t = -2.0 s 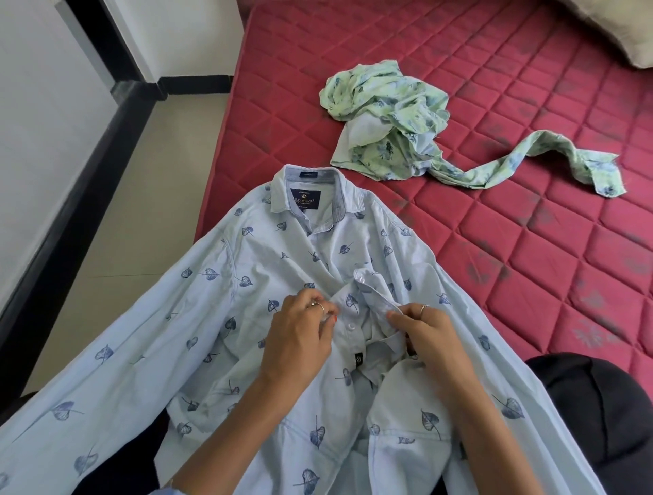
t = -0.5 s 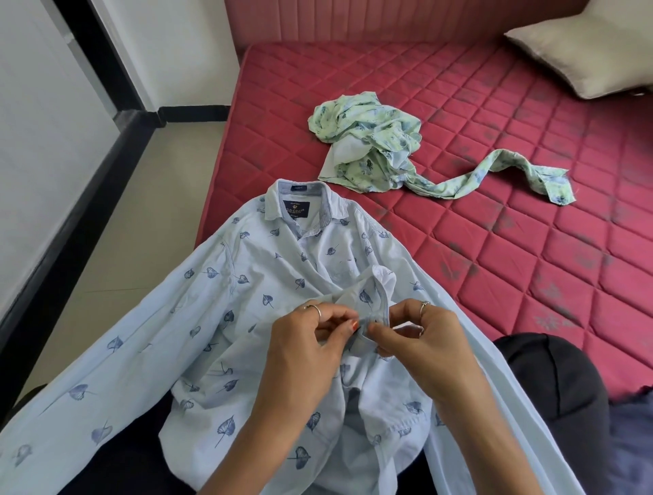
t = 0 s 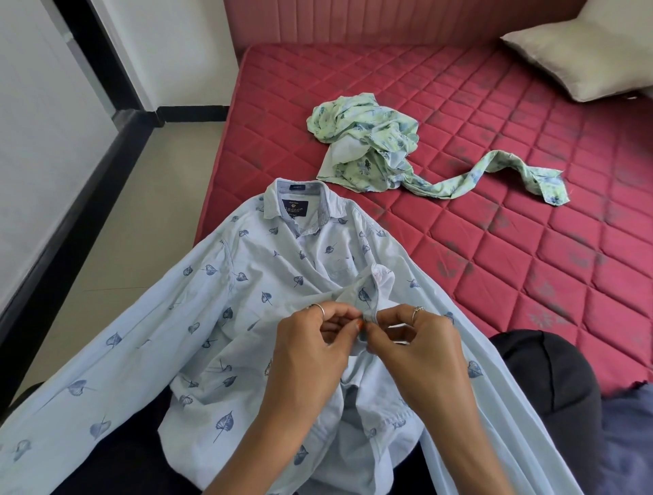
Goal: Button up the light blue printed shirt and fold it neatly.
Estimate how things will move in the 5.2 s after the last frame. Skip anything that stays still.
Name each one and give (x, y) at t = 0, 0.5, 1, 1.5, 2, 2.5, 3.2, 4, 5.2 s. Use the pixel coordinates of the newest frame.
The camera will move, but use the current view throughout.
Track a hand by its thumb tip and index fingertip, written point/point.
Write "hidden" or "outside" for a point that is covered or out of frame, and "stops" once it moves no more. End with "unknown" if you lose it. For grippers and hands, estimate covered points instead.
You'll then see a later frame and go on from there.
light blue leaf-print shirt: (311, 342) (312, 343) (309, 341) (309, 340) (308, 342) (309, 343) (311, 319) (302, 309) outside
left hand: (359, 323)/(368, 316) (355, 321)/(367, 319) (345, 311)/(354, 306) (353, 303)/(361, 313) (342, 303)/(347, 307) (341, 310)/(333, 304) (235, 233)/(232, 234) (233, 235)/(223, 233) unknown
right hand: (365, 325)/(368, 326) (360, 322)/(362, 327) (364, 314)/(348, 324) (352, 311)/(351, 318) (337, 321)/(338, 323) (340, 325)/(346, 327) (382, 231)/(383, 238) (369, 221)/(370, 228) outside

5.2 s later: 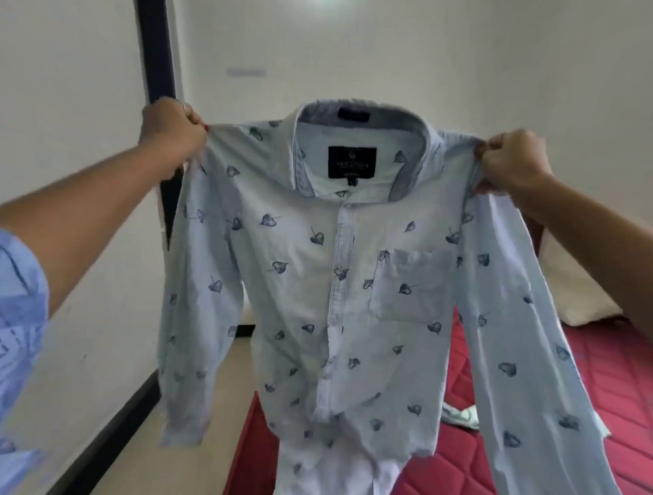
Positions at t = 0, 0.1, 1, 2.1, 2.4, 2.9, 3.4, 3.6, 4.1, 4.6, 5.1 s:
light blue leaf-print shirt: (352, 296) (359, 260) (383, 299) (340, 239) (344, 246) (319, 249) (301, 251) (315, 257) (312, 241) (334, 271) hidden
left hand: (192, 120)/(197, 122) (170, 60)/(181, 69) (194, 37)/(199, 37) (226, 82)/(190, 108) (295, 63)/(283, 57) (341, 109)/(324, 116) (287, 108)/(286, 107) (201, 119)/(203, 118) (169, 95)/(166, 97) (204, 3)/(169, 48) outside
right hand: (491, 154)/(479, 170) (506, 103)/(500, 116) (580, 60)/(571, 83) (531, 99)/(567, 97) (450, 90)/(476, 89) (336, 66)/(342, 72) (340, 122)/(344, 129) (412, 139)/(419, 143) (471, 101)/(459, 97) (527, 95)/(537, 103) outside

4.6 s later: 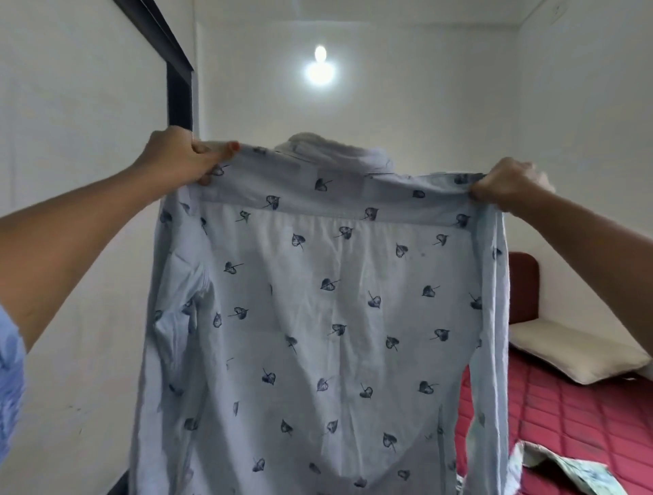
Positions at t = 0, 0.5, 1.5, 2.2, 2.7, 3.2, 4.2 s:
light blue leaf-print shirt: (337, 342) (399, 316) (361, 469) outside outside outside outside
left hand: (240, 145)/(213, 172) (191, 70)/(186, 89) (246, 360)/(237, 371) (294, 442)/(290, 451) (232, 477)/(225, 477) outside outside
right hand: (480, 191)/(488, 197) (571, 101)/(555, 95) (473, 344)/(478, 352) (449, 462)/(457, 466) (444, 461)/(448, 446) (281, 480)/(280, 461) outside

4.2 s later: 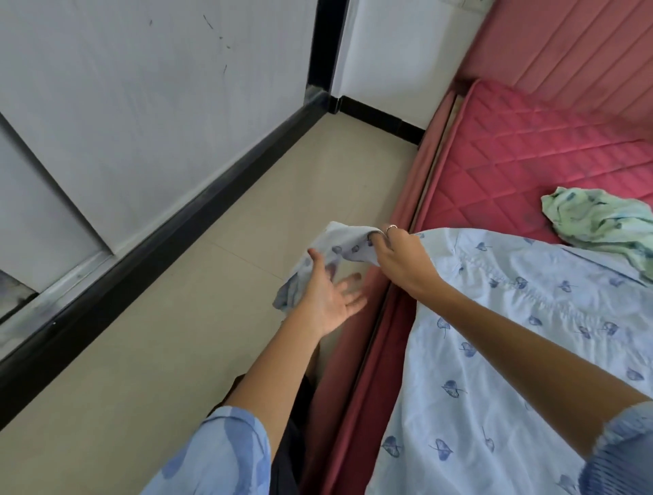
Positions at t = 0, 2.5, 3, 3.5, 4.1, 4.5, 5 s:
light blue leaf-print shirt: (500, 388) hidden hidden outside outside outside outside

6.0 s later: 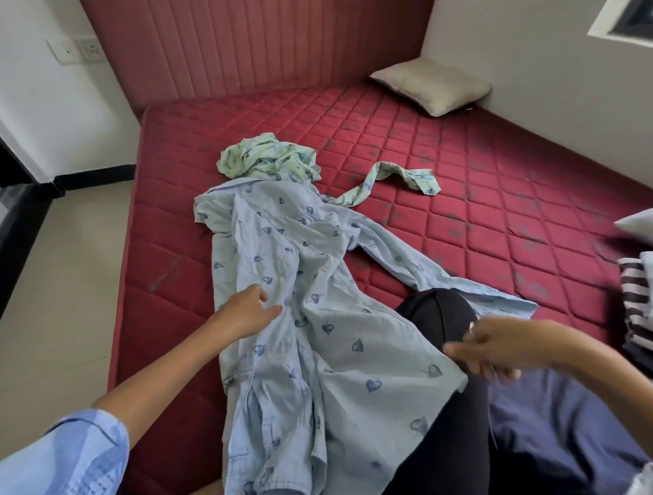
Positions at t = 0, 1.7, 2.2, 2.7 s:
light blue leaf-print shirt: (301, 322) (274, 286) hidden hidden
left hand: (281, 305)/(265, 297) (357, 359)/(371, 329) unknown
right hand: (443, 352)/(481, 375) (328, 45)/(324, 36) unknown

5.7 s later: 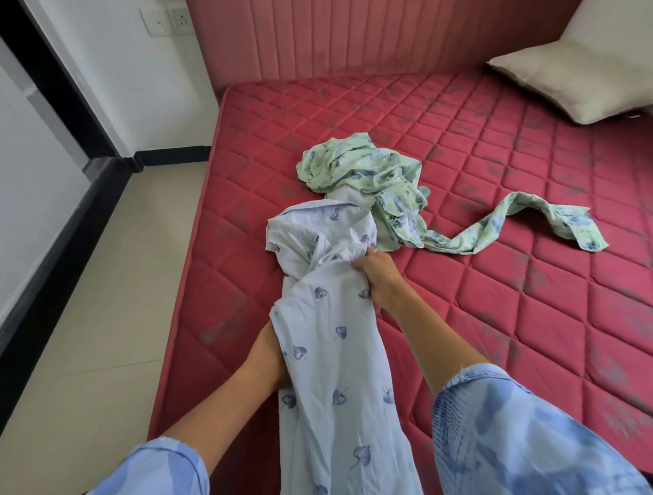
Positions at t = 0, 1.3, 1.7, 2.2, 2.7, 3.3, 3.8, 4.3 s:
light blue leaf-print shirt: (332, 342) outside outside (340, 380) (337, 365) (333, 361) (321, 389) (309, 319)
left hand: (288, 334)/(287, 326) outside outside (265, 346)/(314, 395) (301, 365)/(307, 385) (363, 356)/(365, 330) (328, 473)/(315, 421) (305, 358)/(299, 350)
right hand: (351, 270)/(351, 262) outside outside (398, 360)/(372, 400) (365, 361)/(369, 377) outside/(331, 459) (342, 423)/(359, 421) (331, 390)/(316, 361)

